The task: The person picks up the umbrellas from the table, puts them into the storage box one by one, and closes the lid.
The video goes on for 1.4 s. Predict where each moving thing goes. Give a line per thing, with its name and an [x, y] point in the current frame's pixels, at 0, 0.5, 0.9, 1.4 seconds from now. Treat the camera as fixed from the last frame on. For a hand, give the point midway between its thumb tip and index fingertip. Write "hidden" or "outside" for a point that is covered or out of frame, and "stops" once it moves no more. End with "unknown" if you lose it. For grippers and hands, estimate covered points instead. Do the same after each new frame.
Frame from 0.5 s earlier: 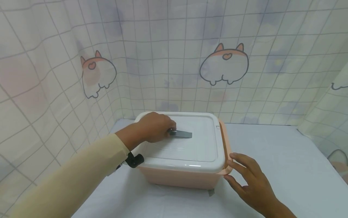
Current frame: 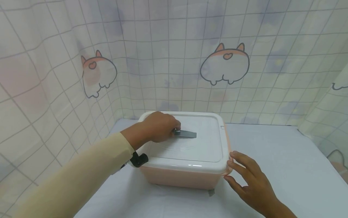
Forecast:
left hand: [175, 132] [178, 133] [178, 134] [165, 126]

